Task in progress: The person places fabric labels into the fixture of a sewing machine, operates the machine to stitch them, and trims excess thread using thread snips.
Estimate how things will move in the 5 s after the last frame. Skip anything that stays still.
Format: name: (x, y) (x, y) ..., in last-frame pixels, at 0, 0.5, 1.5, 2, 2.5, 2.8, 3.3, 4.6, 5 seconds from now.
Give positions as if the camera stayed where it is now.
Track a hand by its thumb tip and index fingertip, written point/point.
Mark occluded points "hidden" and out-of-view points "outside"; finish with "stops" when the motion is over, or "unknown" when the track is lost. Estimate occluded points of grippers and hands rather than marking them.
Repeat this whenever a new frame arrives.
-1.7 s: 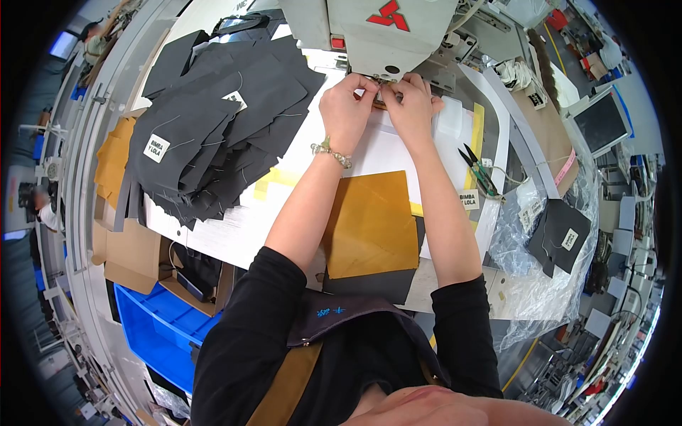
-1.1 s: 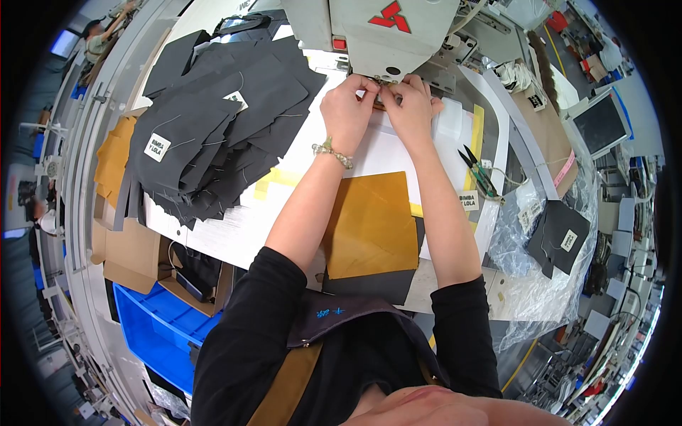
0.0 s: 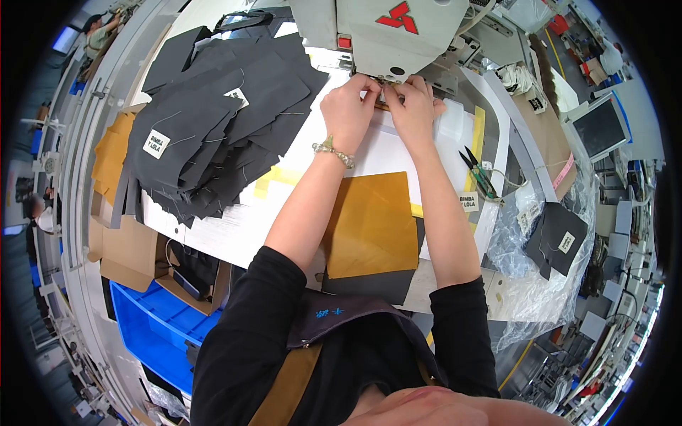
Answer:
left hand: (375, 89)/(372, 90) (375, 92)/(373, 86) (379, 89)/(377, 89) (380, 89)/(377, 89) (380, 88)/(377, 87) (380, 88)/(377, 88) (381, 89)/(378, 88) (283, 46)/(277, 37) outside
right hand: (384, 90)/(390, 96) (384, 89)/(389, 94) (385, 91)/(390, 96) (383, 93)/(390, 95) (386, 93)/(396, 86) (386, 91)/(394, 89) (388, 92)/(392, 89) (390, 98)/(399, 94) (423, 122)/(427, 121)

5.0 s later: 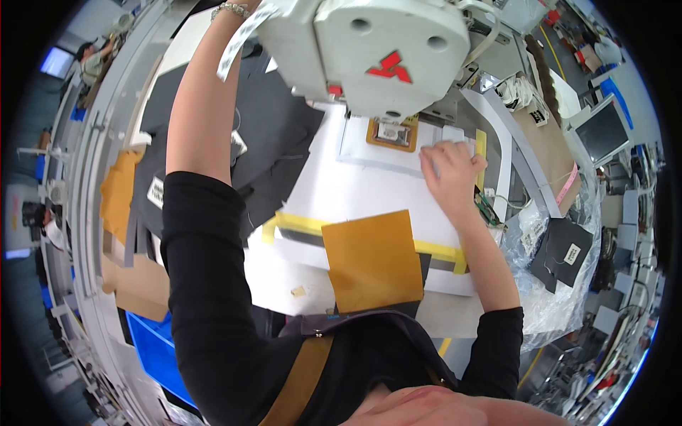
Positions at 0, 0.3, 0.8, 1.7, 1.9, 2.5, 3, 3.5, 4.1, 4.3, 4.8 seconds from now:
left hand: outside outside outside outside outside outside outside outside (225, 96)/(227, 81) (357, 178)/(376, 181) (365, 176)/(372, 178)
right hand: (423, 157)/(426, 157) (419, 154)/(424, 152) (402, 137)/(408, 131) (398, 138)/(400, 140) (391, 152)/(393, 153) (387, 162)/(386, 165) (375, 168)/(376, 166) (373, 177)/(376, 176) (371, 204)/(376, 207) (381, 213)/(386, 215) (392, 211)/(398, 215)

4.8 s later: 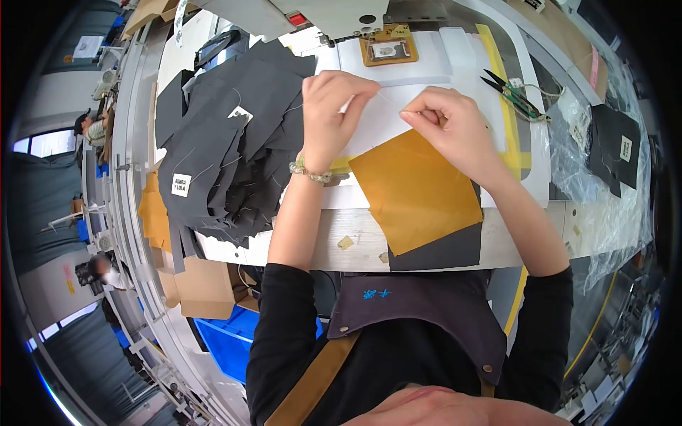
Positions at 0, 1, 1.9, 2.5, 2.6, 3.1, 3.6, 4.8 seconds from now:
thin white sewing thread: (388, 100) (354, 83) hidden hidden hidden hidden hidden hidden
left hand: (367, 91)/(374, 90) (346, 85)/(352, 85) (347, 84)/(350, 85) (348, 85)/(352, 85) (349, 85)/(352, 85) (348, 86)/(351, 86) (351, 86)/(353, 87) (354, 87)/(357, 87)
right hand: (407, 116)/(417, 120) (368, 40)/(374, 34) (389, 45)/(377, 38) (375, 42)/(382, 37) (374, 41)/(383, 38) (381, 38)/(386, 39) (433, 70)/(442, 68) (576, 287)/(579, 277)

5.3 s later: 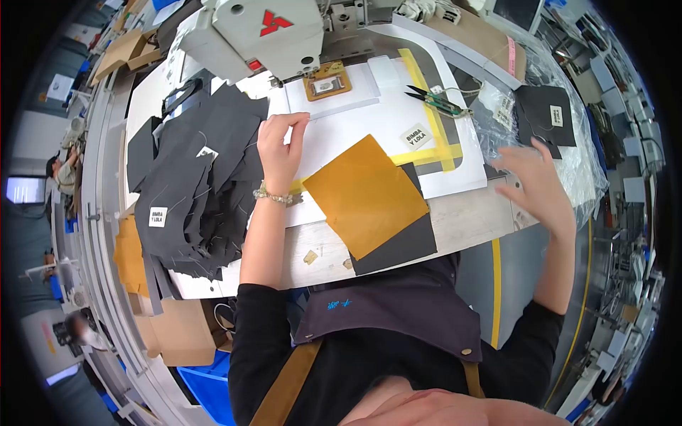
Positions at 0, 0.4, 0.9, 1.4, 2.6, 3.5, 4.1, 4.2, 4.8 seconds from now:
thin white sewing thread: hidden hidden hidden hidden (328, 128) (368, 153) (379, 143) stops
left hand: (304, 120)/(306, 119) (298, 118)/(300, 117) (299, 117)/(301, 116) (294, 119)/(296, 117) (316, 132)/(319, 133) (352, 151)/(356, 151) (364, 143)/(370, 144) stops
right hand: (506, 186)/(498, 155) outside outside (358, 14)/(354, 14) (466, 153)/(465, 148) (500, 261)/(495, 243) (451, 188)/(455, 170) (415, 164)/(420, 144) (393, 143)/(397, 145)

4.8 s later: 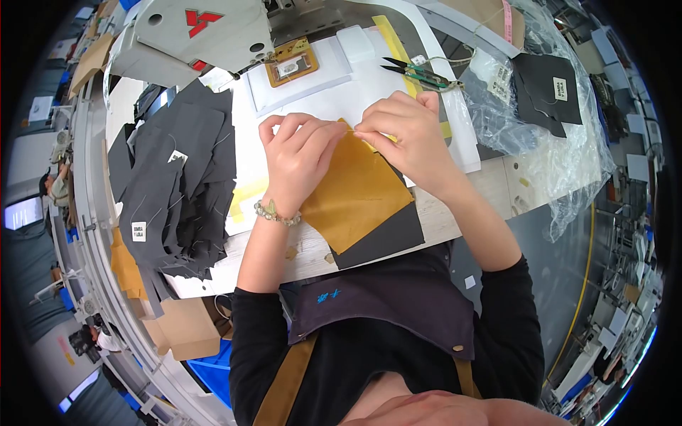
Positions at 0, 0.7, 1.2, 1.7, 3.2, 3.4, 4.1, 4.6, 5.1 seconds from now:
green-handled thread snips: (420, 75) (448, 59) (391, 122) (387, 123) (402, 125) (422, 121) (445, 105) stops
thin white sewing thread: (351, 130) (351, 110) (372, 83) (376, 87) (373, 87) hidden hidden hidden hidden
left hand: (334, 131)/(337, 130) (346, 115)/(343, 118) (364, 91)/(361, 92) (369, 96)/(367, 98) (369, 95)/(366, 96) (362, 100)/(359, 102) (273, 76)/(272, 80) (278, 70)/(274, 77) (277, 70)/(274, 77)
right hand: (362, 133)/(368, 134) (442, 72)/(438, 61) (404, 99)/(372, 93) (397, 97)/(373, 94) (409, 100)/(385, 97) (417, 106)/(403, 102) (369, 37)/(368, 22) (294, 17)/(296, 17) (298, 14)/(299, 15)

